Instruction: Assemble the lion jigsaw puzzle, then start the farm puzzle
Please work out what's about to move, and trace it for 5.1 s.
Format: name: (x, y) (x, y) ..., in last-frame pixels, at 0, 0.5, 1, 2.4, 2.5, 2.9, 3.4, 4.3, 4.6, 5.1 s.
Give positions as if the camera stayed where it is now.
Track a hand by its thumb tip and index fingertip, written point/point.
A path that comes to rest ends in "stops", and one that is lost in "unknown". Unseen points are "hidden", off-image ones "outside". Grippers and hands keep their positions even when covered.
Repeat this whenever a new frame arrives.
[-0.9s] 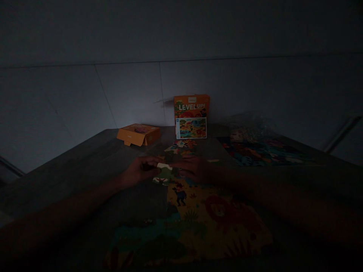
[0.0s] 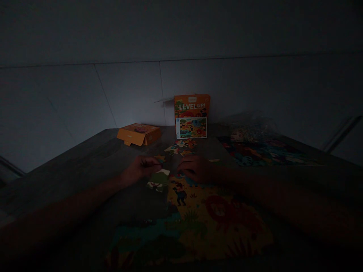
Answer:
green and cream puzzle piece: (159, 180) (165, 166) (192, 152) (189, 154) stops
cream, blue and red puzzle piece: hidden hidden hidden (176, 148) (175, 150) (174, 156) (174, 165) stops
left hand: (162, 168)/(159, 170) (161, 164)/(163, 157) (158, 166)/(160, 161) unknown
right hand: (183, 171)/(179, 174) (180, 174)/(171, 168) (199, 149)/(193, 141) (197, 156)/(192, 149) (197, 156)/(192, 149) (197, 157)/(191, 151) (196, 156)/(191, 151) (196, 156)/(191, 151) (193, 156)/(186, 152) (190, 165)/(180, 171)

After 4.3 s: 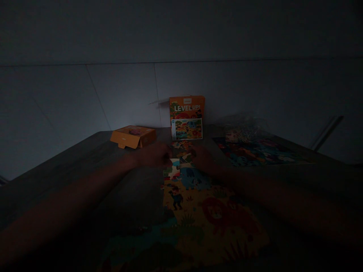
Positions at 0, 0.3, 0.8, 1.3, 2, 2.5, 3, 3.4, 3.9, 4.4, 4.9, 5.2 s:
cream, blue and red puzzle piece: (174, 168) (174, 168) (173, 169) (171, 166) (154, 184) (158, 187) (151, 189) (151, 187) (146, 175) (151, 174) (145, 171) (145, 171)
left hand: (169, 164)/(167, 166) (170, 167)/(167, 165) (171, 173)/(166, 169) (166, 162)/(162, 164) (151, 180)/(146, 179) (154, 185)/(147, 184) (146, 182)/(148, 185) (145, 183)/(151, 174) (141, 184)/(151, 182) (139, 194)/(155, 183) (145, 245)/(168, 212) (148, 252)/(174, 223)
right hand: (192, 157)/(187, 153) (189, 158)/(182, 154) (186, 167)/(176, 174) (187, 168)/(178, 175) (187, 172)/(181, 181) (187, 173)/(182, 180) (186, 178)/(187, 182) (187, 177)/(184, 181) (190, 152)/(188, 144) (193, 147)/(193, 148) (187, 157)/(189, 152) (184, 159)/(186, 148)

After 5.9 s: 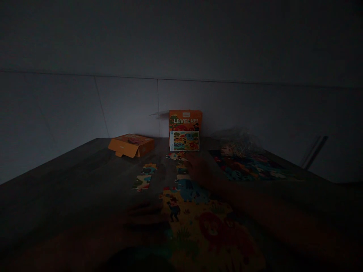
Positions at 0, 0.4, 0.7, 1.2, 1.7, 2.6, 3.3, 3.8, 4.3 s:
green and cream puzzle piece: (182, 169) (182, 169) (183, 169) hidden hidden hidden hidden hidden (190, 172)
pink and blue striped puzzle piece: (172, 156) (172, 156) (172, 156) (172, 156) (172, 156) (169, 158) (168, 166) (169, 173) (167, 180)
left hand: outside/(168, 239) (131, 271)/(168, 234) outside/(164, 232) (139, 221)/(156, 197) (141, 198)/(145, 183) outside/(170, 234) stops
right hand: (185, 162)/(182, 158) (185, 165)/(179, 160) (187, 165)/(181, 158) (191, 166)/(183, 155) (185, 162)/(182, 157) (170, 162)/(169, 158) (165, 171)/(174, 167) (173, 176)/(170, 171) (170, 176)/(173, 176)

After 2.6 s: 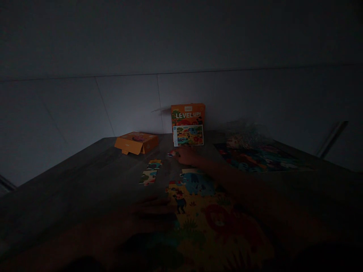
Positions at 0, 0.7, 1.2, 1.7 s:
pink and blue striped puzzle piece: (173, 153) (172, 161) (174, 167) (172, 174)
right hand: (174, 157)/(173, 153) (170, 166)/(178, 162) (178, 171)/(175, 166) (175, 170)/(178, 171)

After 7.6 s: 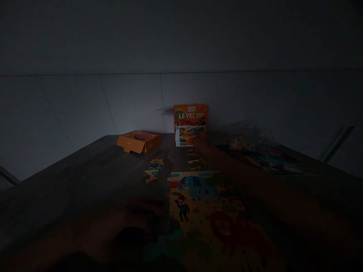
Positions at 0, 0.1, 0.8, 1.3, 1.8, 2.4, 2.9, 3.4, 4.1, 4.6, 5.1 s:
green and cream puzzle piece: (196, 165) (196, 165) (196, 165) (196, 165) (196, 165) (196, 165) (196, 165) (196, 165) hidden hidden (183, 163)
orange and yellow puzzle piece: (190, 139) (188, 142) (168, 184) (161, 190) (160, 197) stops
left hand: (138, 258)/(156, 231) (147, 227)/(160, 207) (150, 202)/(162, 183) (148, 192)/(152, 190) (147, 197)/(152, 196) (150, 211)/(170, 203) (150, 211)/(170, 202) (150, 211)/(169, 201) (149, 211)/(165, 198) stops

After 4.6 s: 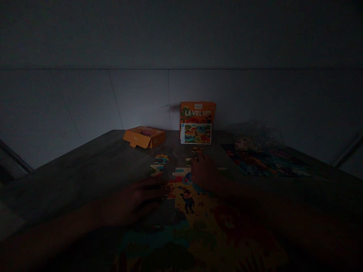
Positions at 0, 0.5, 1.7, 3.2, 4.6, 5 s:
green and cream puzzle piece: hidden (189, 160) (171, 169) (153, 171) (154, 178) (153, 175)
left hand: (155, 203)/(171, 193) (156, 203)/(172, 194) (156, 203)/(165, 182) (148, 175)/(151, 165) (148, 177)/(152, 172) (148, 171)/(150, 169)
right hand: (194, 168)/(193, 163) (194, 165)/(189, 157) (182, 172)/(176, 173) (181, 195)/(179, 195) (185, 210)/(191, 194) (195, 218)/(190, 198)

